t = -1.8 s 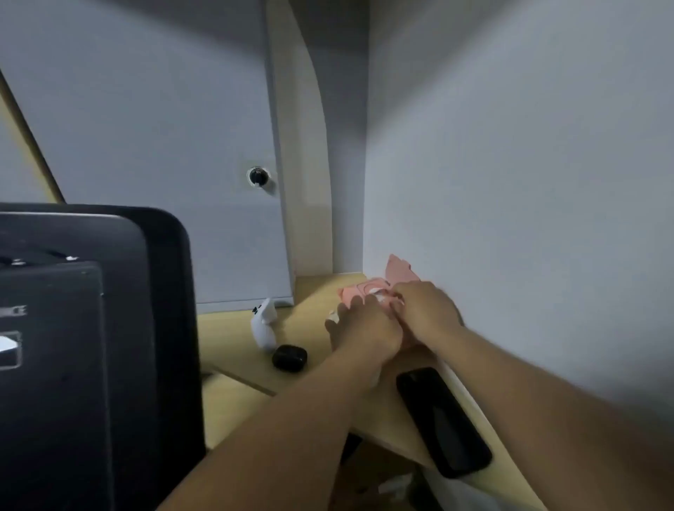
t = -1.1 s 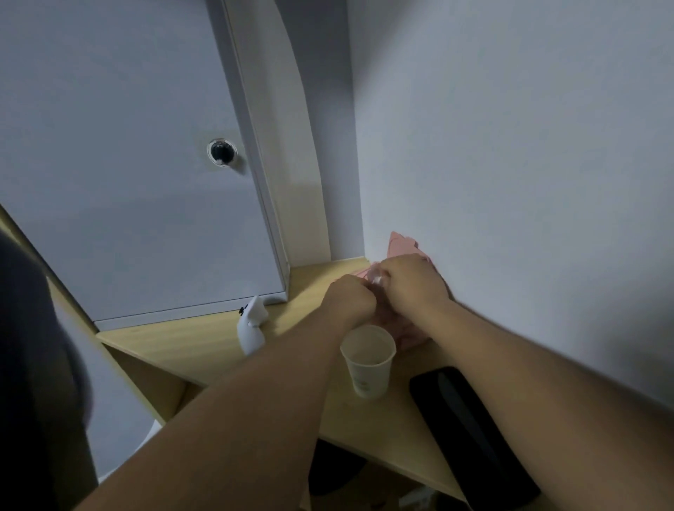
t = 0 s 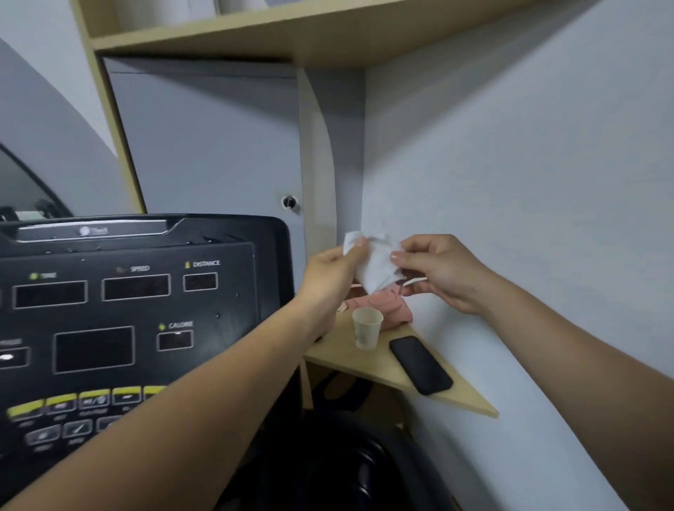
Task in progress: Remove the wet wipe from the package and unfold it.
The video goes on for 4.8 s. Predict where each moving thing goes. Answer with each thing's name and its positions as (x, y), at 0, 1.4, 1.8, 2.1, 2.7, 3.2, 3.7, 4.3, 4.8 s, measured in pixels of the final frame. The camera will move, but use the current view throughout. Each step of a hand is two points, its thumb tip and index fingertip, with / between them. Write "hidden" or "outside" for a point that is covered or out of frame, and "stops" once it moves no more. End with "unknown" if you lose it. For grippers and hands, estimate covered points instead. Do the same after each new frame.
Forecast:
white wet wipe: (373, 261) outside outside outside (72, 391) (63, 327) (25, 333) outside outside
left hand: (362, 242)/(374, 255) outside outside outside outside outside/(29, 334) outside outside outside
right hand: (390, 257)/(389, 262) outside outside (37, 385)/(53, 393) (155, 362)/(128, 365) (125, 317)/(119, 289) (89, 301)/(87, 285) outside/(4, 349) outside

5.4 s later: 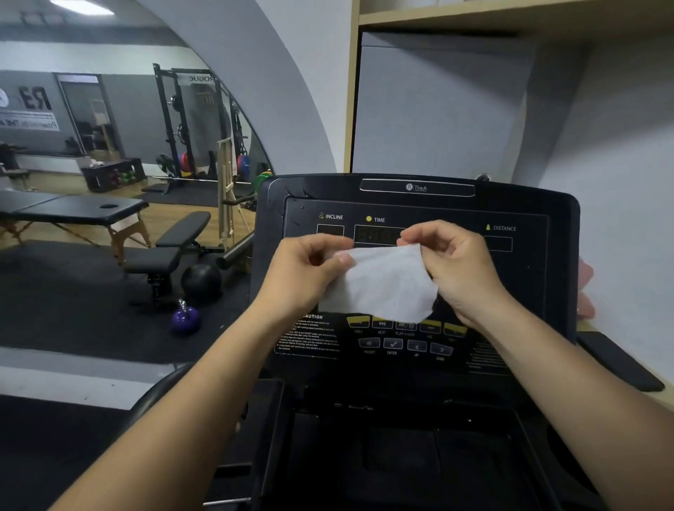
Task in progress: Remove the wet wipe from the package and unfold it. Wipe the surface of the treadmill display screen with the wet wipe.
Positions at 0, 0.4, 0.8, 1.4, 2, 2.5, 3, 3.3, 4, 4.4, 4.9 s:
white wet wipe: (381, 282) (364, 279) (374, 234) (366, 208) (311, 187) (300, 214) (285, 285) (291, 199) (293, 190) (273, 314) (301, 266)
left hand: (351, 256)/(354, 241) (340, 241)/(340, 244) (343, 251)/(360, 235) (260, 245)/(253, 225) (239, 251)/(253, 234) (231, 252)/(251, 236) (251, 265)/(262, 257) (254, 272)/(257, 257) (248, 282)/(261, 270) (240, 284)/(278, 297) (243, 272)/(260, 281)
right hand: (408, 250)/(401, 238) (387, 273)/(382, 269) (405, 201)/(393, 204) (349, 249)/(360, 199) (311, 210)/(300, 168) (306, 236)/(293, 203) (283, 321)/(275, 277) (263, 243)/(272, 194) (268, 228)/(274, 180) (261, 366)/(257, 313) (284, 241)/(281, 228)

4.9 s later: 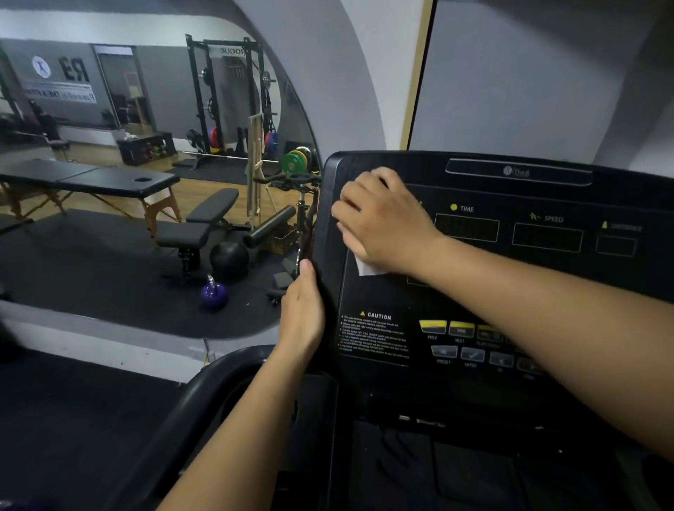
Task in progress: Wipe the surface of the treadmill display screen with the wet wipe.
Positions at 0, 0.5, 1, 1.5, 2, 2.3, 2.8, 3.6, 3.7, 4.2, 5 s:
white wet wipe: (368, 258) (353, 184) (345, 223) (339, 171) (362, 177) (327, 187) (398, 168) (380, 158) (363, 157) (438, 165) (416, 173)
left hand: (302, 261)/(315, 271) (304, 263)/(327, 285) (302, 263)/(329, 283) (301, 265)/(323, 298) (301, 268)/(323, 292) (301, 269)/(324, 298) (301, 270)/(320, 301) (300, 273)/(319, 291) (299, 274)/(317, 289) (329, 244)/(324, 222) (405, 145)/(392, 167)
right hand: (350, 229)/(347, 213) (331, 145)/(355, 132) (312, 255)/(316, 200) (321, 158)/(345, 153) (342, 193)/(361, 149) (311, 147)/(346, 167) (383, 154)/(412, 153) (361, 165)/(385, 144) (351, 149)/(376, 152) (412, 198)/(427, 140) (428, 139)/(436, 157)

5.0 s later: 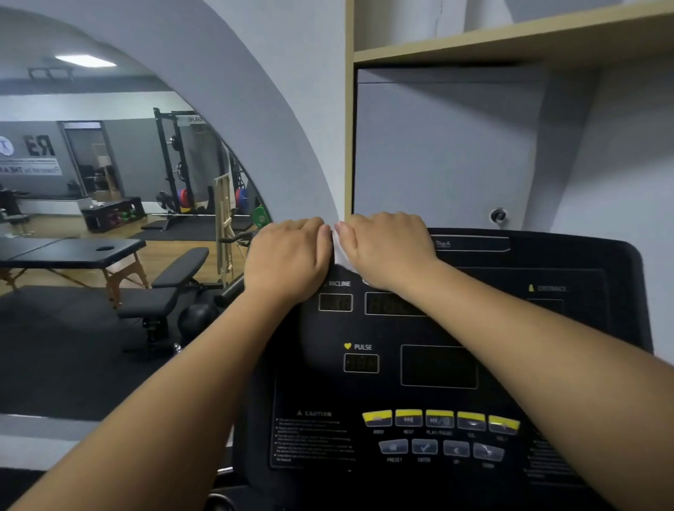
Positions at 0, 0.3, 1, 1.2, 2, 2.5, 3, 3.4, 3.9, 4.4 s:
white wet wipe: (341, 250) (458, 246) hidden hidden (438, 249) (559, 250) (386, 252) (410, 253) (444, 255) (475, 256)
left hand: (323, 226)/(313, 248) (321, 223)/(310, 245) (265, 200)/(279, 192) (238, 199)/(260, 191) (312, 217)/(293, 249) (307, 218)/(289, 250) (308, 221)/(296, 250) (253, 200)/(267, 202) (297, 211)/(305, 230) (442, 207)/(411, 235)
right hand: (345, 219)/(361, 231) (459, 221)/(469, 237) (295, 239)/(295, 239) (277, 245)/(275, 242) (441, 221)/(453, 234) (570, 223)/(572, 248) (374, 219)/(391, 234) (276, 242)/(276, 246) (296, 248)/(301, 246) (477, 227)/(490, 238)

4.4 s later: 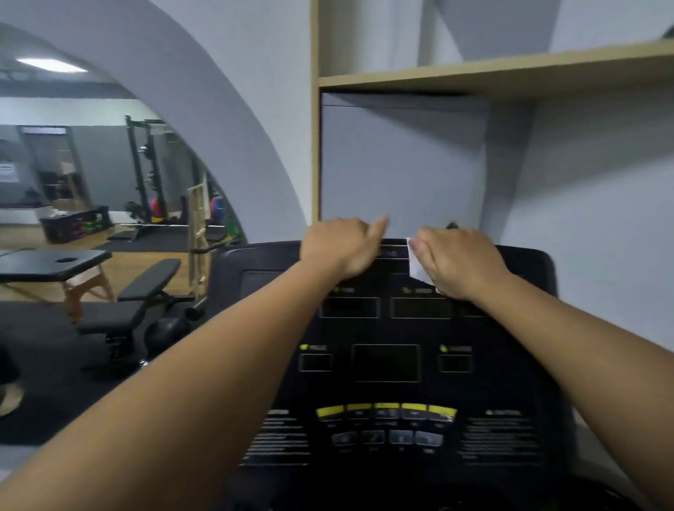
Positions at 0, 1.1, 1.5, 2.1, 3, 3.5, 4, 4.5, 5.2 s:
white wet wipe: (418, 263) (461, 263) (472, 313) (459, 290) (534, 355) (502, 307) (521, 346) (495, 281) (488, 270)
left hand: (387, 220)/(363, 245) (385, 217)/(355, 255) (383, 220)/(358, 254) (381, 221)/(356, 249) (388, 227)/(357, 247) (380, 225)/(355, 251) (374, 226)/(356, 257) (370, 228)/(353, 252) (371, 227)/(354, 252)
right hand: (417, 237)/(431, 248) (446, 259)/(461, 227) (443, 334)/(456, 282) (429, 310)/(449, 259) (531, 349)/(567, 332) (472, 317)/(506, 276) (501, 359)/(542, 326) (471, 286)/(503, 249) (458, 278)/(489, 242)

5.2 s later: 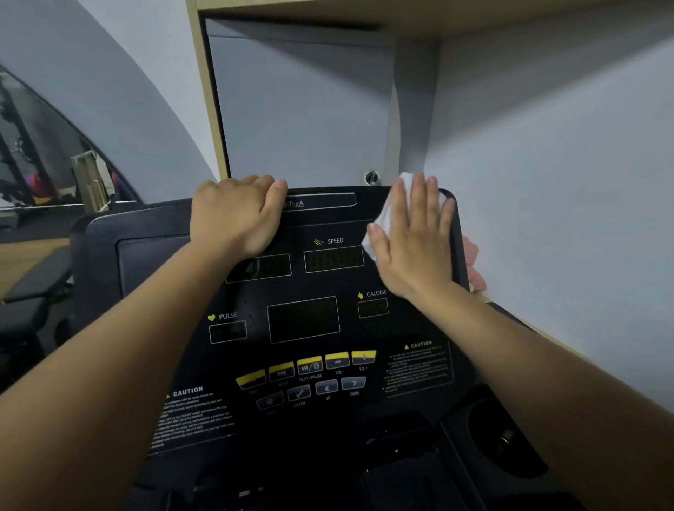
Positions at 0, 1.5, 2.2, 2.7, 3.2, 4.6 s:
white wet wipe: (400, 213) (434, 375) (401, 394) (413, 369) (376, 404) (311, 227)
right hand: (371, 224)/(400, 185) (437, 377)/(457, 337) (410, 376)/(415, 386) (443, 368)/(424, 376) (380, 373)/(381, 399) (316, 222)/(317, 234)

